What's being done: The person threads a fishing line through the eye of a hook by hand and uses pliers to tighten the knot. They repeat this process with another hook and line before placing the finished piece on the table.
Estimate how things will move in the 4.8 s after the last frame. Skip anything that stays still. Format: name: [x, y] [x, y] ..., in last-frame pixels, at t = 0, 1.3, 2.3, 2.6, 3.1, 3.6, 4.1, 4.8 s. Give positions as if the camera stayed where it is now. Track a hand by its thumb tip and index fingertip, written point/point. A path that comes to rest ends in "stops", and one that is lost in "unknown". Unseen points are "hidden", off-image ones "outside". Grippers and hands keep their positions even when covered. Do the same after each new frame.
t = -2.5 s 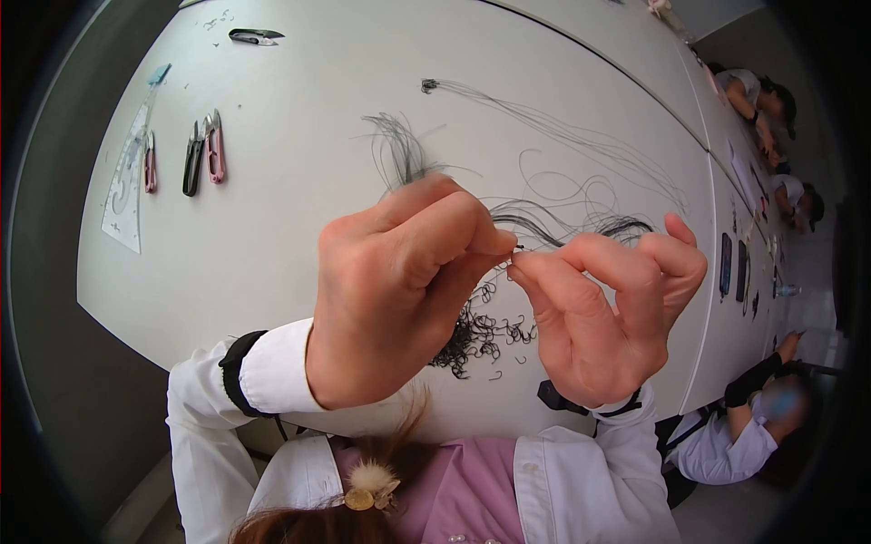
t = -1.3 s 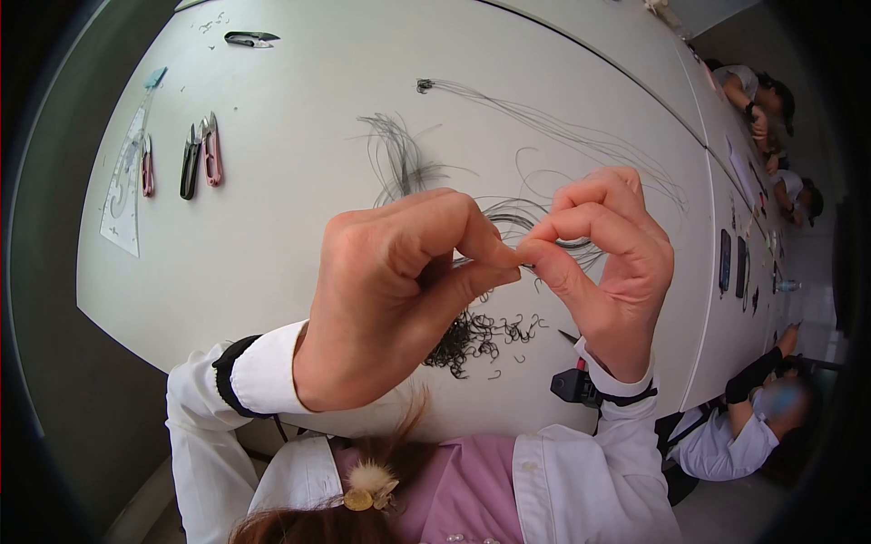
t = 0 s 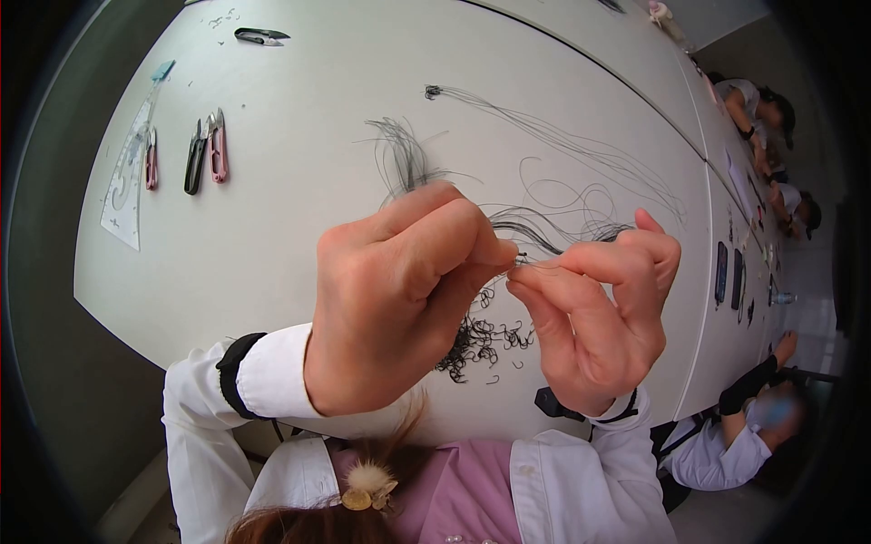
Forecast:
small black fishing hook: [520, 256] [538, 292] [536, 269] [524, 253] [507, 223] [432, 134] [456, 125] hidden
thin fishing line with hook knot: [536, 267] [542, 281] [540, 275] [537, 281] [506, 259] [418, 272] [429, 251] [350, 217]
left hand: [475, 258]/[472, 262] [513, 303]/[490, 296] [502, 269]/[509, 265] [491, 259]/[494, 250] [501, 227]/[489, 232] [426, 133]/[422, 140] [454, 127]/[449, 130] outside/[229, 18]
right hand: [505, 287]/[529, 271] [539, 289]/[560, 271] [529, 272]/[542, 260] [518, 269]/[529, 257] [513, 284]/[531, 273] [443, 476]/[442, 468] [471, 403]/[462, 393] [351, 397]/[322, 379]

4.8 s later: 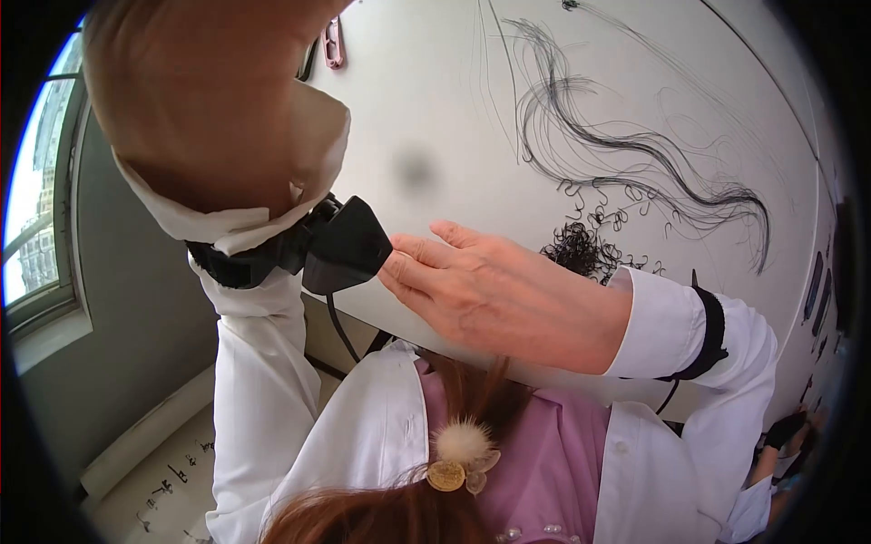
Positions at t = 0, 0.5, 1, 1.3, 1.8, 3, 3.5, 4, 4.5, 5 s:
small black fishing hook: hidden hidden hidden [718, 99] [746, 158] [731, 164] [731, 159] [730, 167] [729, 161] [736, 178]
thin fishing line with hook knot: [504, 61] [320, 34] outside [721, 138] [745, 172] [735, 172] [734, 167] [734, 170] [734, 165] [757, 192]
right hand: [452, 299]/[423, 274] [389, 258]/[348, 218] [579, 287]/[546, 241] [688, 273]/[685, 237] [748, 190]/[762, 167] [742, 176]/[756, 176] [736, 181]/[749, 172] [736, 185]/[749, 172] [735, 186]/[747, 169] [741, 194]/[756, 179]

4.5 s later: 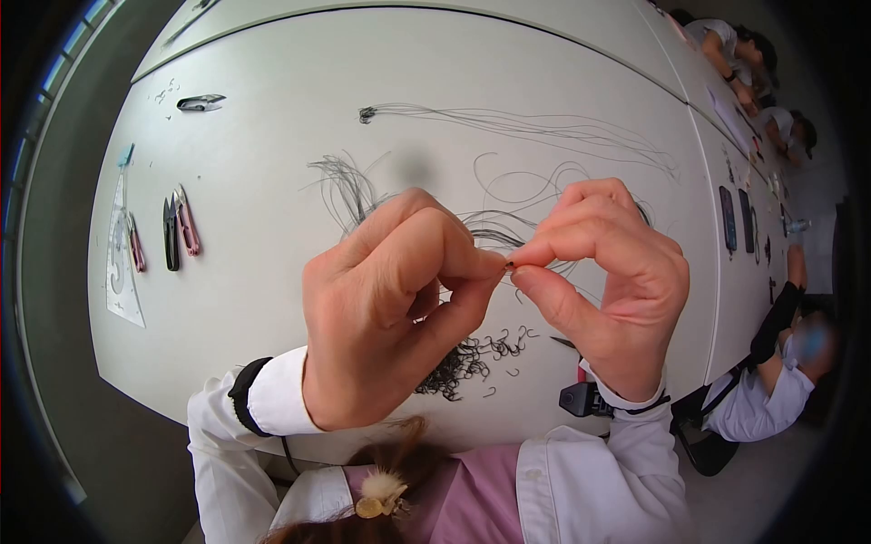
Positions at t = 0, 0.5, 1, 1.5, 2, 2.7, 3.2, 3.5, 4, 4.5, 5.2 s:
small black fishing hook: [509, 267] [520, 281] [505, 259] [461, 210] [367, 137] [507, 280] [528, 315] [534, 330] [540, 350] stops
thin fishing line with hook knot: [516, 268] [553, 278] [524, 255] [467, 259] [354, 318] [607, 314] [588, 333] [577, 340] [548, 353] [569, 338] [547, 347]
red-handled needle-nose pliers: [581, 354] [581, 354] [581, 354] [581, 354] [581, 354] [581, 354] [589, 343] [580, 324] [599, 332] stops
left hand: [472, 276]/[467, 275] [474, 284]/[481, 282] [482, 281]/[471, 273] [450, 218]/[440, 227] [360, 133]/[358, 137] [492, 286]/[479, 291] [507, 319]/[504, 324] [513, 331]/[513, 334] [515, 351]/[521, 354] [511, 351]/[520, 352] [516, 359]/[515, 354]
right hand: [530, 279]/[531, 266] [541, 282]/[545, 270] [528, 270]/[541, 247] [472, 291]/[485, 275] [370, 478]/[368, 482] [595, 387]/[616, 329] [591, 373]/[603, 337] [586, 355]/[598, 316] [549, 371]/[568, 349] [559, 352]/[573, 343] [543, 352]/[559, 349]

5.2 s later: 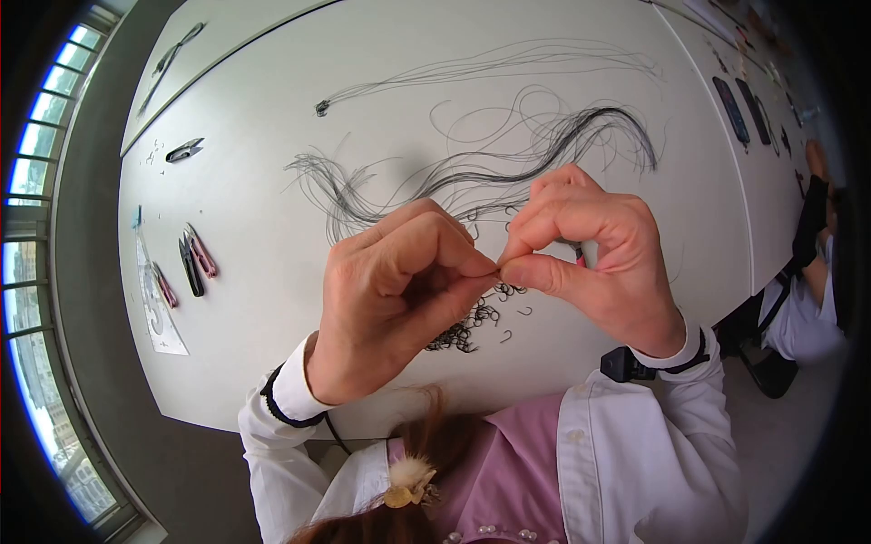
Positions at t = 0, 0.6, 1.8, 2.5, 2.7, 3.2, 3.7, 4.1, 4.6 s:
small black fishing hook: [498, 272] [497, 279] [487, 268] [485, 272] [486, 273] [486, 276] [417, 252] [327, 280] [277, 285]
thin fishing line with hook knot: [508, 268] [550, 263] [541, 252] [535, 215] [539, 214] [503, 274] [534, 197] [563, 167] [567, 172]
red-handled needle-nose pliers: [577, 245] [577, 245] [593, 247] [587, 267] [586, 264] [587, 266] [695, 181] [769, 163] [789, 187]
left hand: [480, 287]/[469, 281] [478, 292]/[469, 292] [461, 278]/[455, 275] [471, 294]/[453, 287] [475, 291]/[455, 288] [471, 293]/[451, 290] [398, 268]/[382, 274] [320, 290]/[305, 298] [273, 293]/[261, 303]
right hand: [507, 275]/[523, 267] [589, 282]/[599, 217] [620, 279]/[614, 241] [621, 264]/[605, 229] [619, 256]/[604, 228] [612, 252]/[603, 235] [706, 199]/[700, 172] [769, 170]/[770, 146] [784, 194]/[792, 180]

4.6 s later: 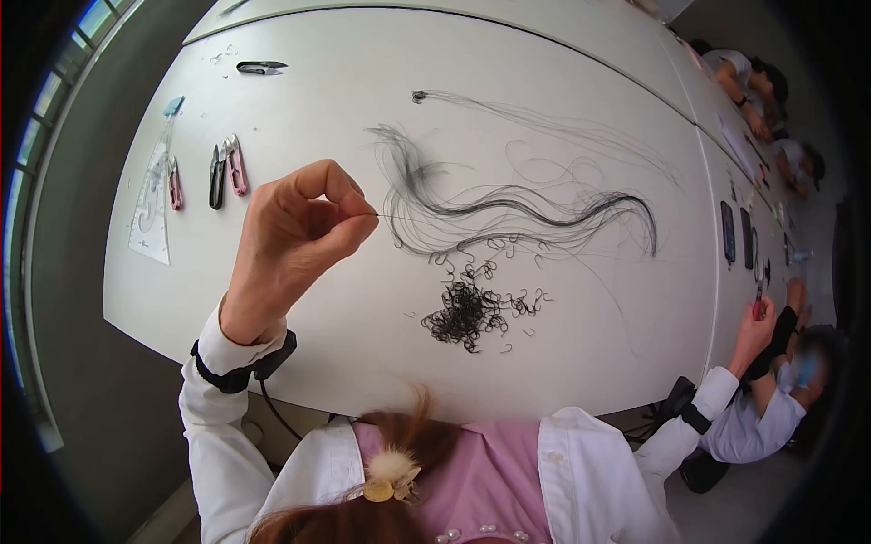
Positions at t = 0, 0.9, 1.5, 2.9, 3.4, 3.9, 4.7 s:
small black fishing hook: [377, 215] [539, 245] [546, 247] [533, 246] [534, 249] [533, 238] [539, 243]
thin fishing line with hook knot: [599, 231] [621, 243] [572, 243] [547, 244] stops
red-handled needle-nose pliers: [758, 301] [586, 307] stops
left hand: [366, 221]/[352, 223] [508, 259]/[513, 160] [510, 265]/[534, 162] [511, 271]/[495, 162] [525, 273]/[497, 167] [500, 261]/[524, 168] [506, 281]/[571, 218]
right hand: [752, 306]/[763, 296] [567, 338]/[593, 298] [555, 273]/[558, 243] [554, 253]/[557, 239] [553, 259]/[554, 242] [546, 257]/[555, 240] [538, 268]/[553, 249]

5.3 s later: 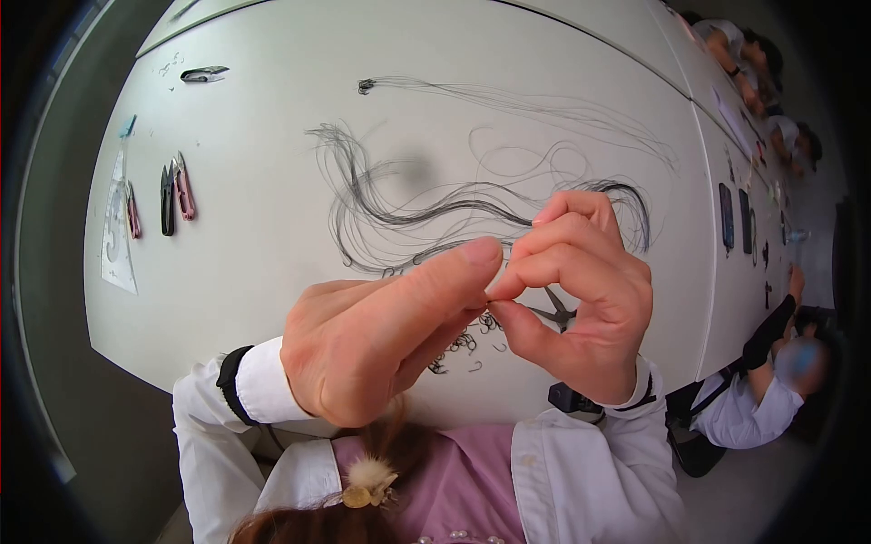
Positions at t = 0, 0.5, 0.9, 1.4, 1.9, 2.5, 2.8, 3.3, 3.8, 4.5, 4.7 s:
small black fishing hook: [487, 299] [403, 185] [370, 121] [374, 82] hidden hidden hidden hidden hidden hidden hidden
thin fishing line with hook knot: [497, 299] [500, 197] [555, 136] [546, 108] hidden hidden hidden hidden hidden hidden hidden
thin fishing line strand: hidden hidden hidden hidden hidden [392, 257] [402, 239] [446, 189] [433, 109] [351, 169] [305, 276]
left hand: [443, 306]/[479, 225] [394, 193]/[369, 104] [367, 126]/[337, 78] [369, 87]/[355, 64] [349, 55]/[347, 54] [293, 66]/[296, 62] [354, 136]/[352, 140] [403, 209]/[403, 206] [227, 49]/[254, 35] unknown
right hand: [507, 299]/[519, 288] [583, 220]/[590, 228] [689, 178]/[690, 184] [716, 169]/[715, 163] [519, 244]/[517, 237] [412, 249]/[421, 260] [421, 245]/[430, 246] [482, 187]/[493, 183] [535, 182]/[521, 184] [566, 167]/[560, 168] [592, 137]/[584, 110]

